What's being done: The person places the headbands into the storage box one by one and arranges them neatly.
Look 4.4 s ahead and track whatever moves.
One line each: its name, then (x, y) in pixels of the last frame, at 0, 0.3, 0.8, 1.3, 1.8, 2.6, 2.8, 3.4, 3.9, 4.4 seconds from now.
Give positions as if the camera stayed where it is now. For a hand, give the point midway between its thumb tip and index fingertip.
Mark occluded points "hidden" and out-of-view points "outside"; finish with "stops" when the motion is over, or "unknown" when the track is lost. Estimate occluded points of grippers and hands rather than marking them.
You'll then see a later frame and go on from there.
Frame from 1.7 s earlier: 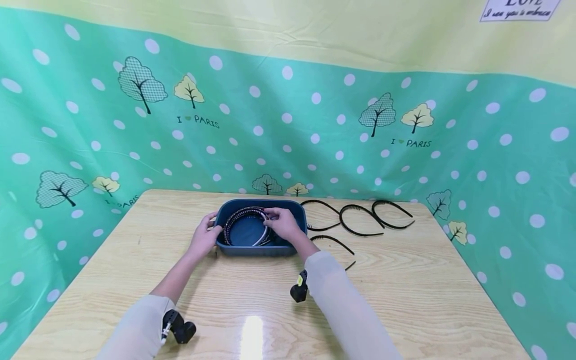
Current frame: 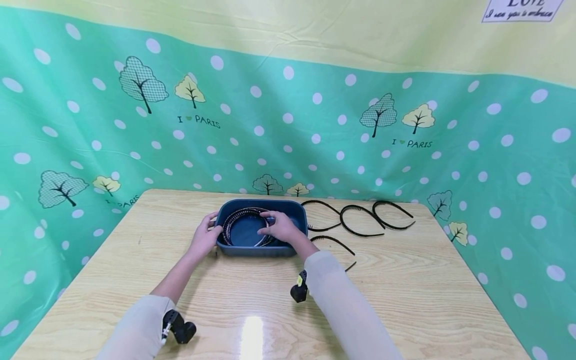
right hand: (254, 224) (254, 224) (256, 221) (261, 219) (270, 220) (285, 217) (290, 217) (306, 224) (317, 241) (320, 262)

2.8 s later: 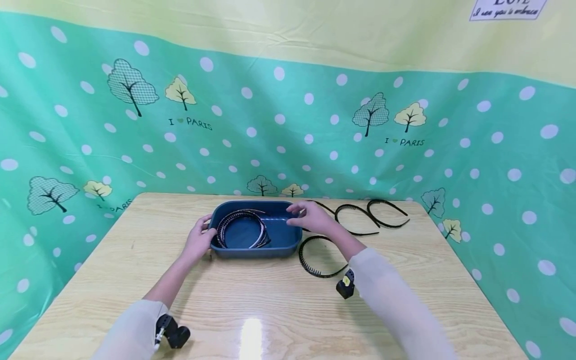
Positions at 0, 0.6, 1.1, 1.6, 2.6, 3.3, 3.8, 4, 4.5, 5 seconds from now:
black toothed headband: (322, 256) (322, 256) (322, 256) (322, 256) (323, 255) (324, 255) (325, 254) (325, 254) (326, 251) (327, 243)
right hand: (284, 218) (299, 225) (311, 241) (315, 262) (314, 280) (314, 278) (315, 274) (315, 273) (316, 269) (319, 263)

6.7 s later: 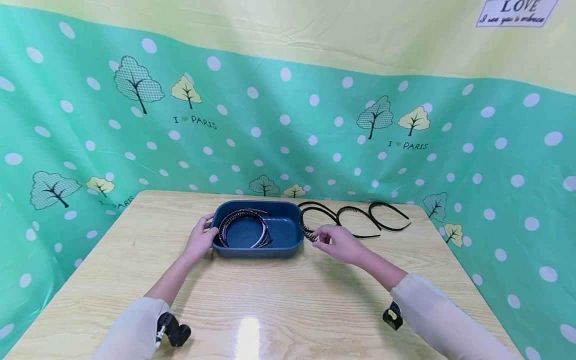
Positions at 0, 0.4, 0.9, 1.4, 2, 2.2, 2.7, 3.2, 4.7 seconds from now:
black toothed headband: (322, 225) (317, 224) (311, 224) (306, 223) (300, 222) (298, 220) (295, 220) (289, 219) (273, 220)
right hand: (310, 244) (305, 243) (300, 242) (294, 242) (289, 240) (288, 240) (284, 239) (278, 239) (261, 241)

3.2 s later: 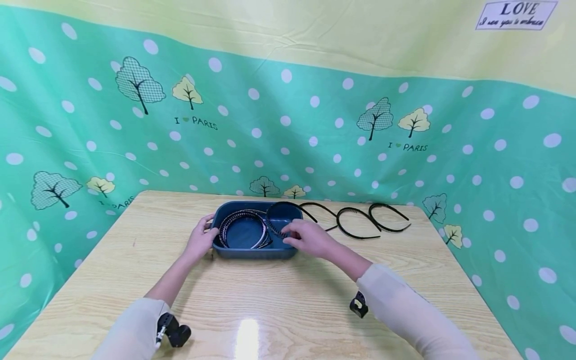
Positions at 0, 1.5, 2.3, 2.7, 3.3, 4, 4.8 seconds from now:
black toothed headband: (290, 220) (273, 220) (266, 222) (263, 222) (259, 223) (255, 224) (250, 224)
right hand: (279, 240) (262, 241) (255, 244) (252, 243) (247, 243) (243, 243) (238, 243)

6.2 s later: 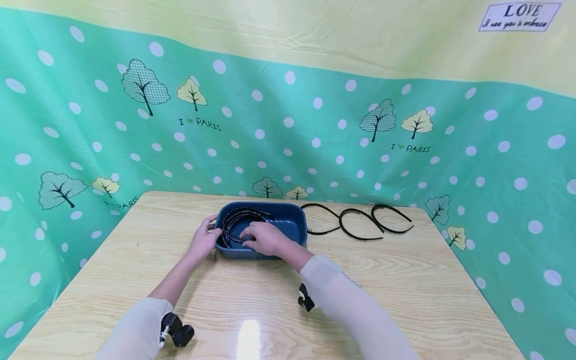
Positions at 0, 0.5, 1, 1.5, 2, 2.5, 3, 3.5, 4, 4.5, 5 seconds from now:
right hand: (236, 244) (235, 243) (235, 245) (237, 246) (236, 247) (236, 248) (236, 247) (236, 247) (237, 244) (242, 240) (251, 235)

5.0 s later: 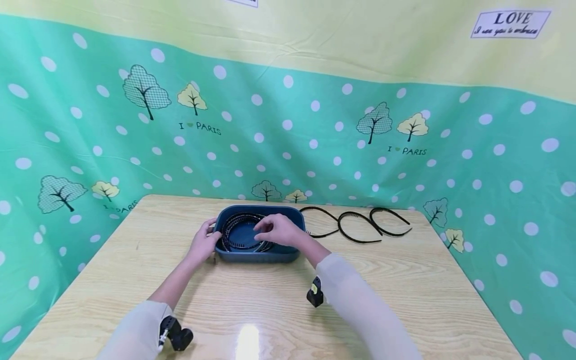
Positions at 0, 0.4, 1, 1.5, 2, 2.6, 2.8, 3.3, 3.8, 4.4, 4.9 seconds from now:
right hand: (250, 237) (261, 230) (291, 220) (323, 215) (353, 217) (377, 221) (384, 226) (387, 232) stops

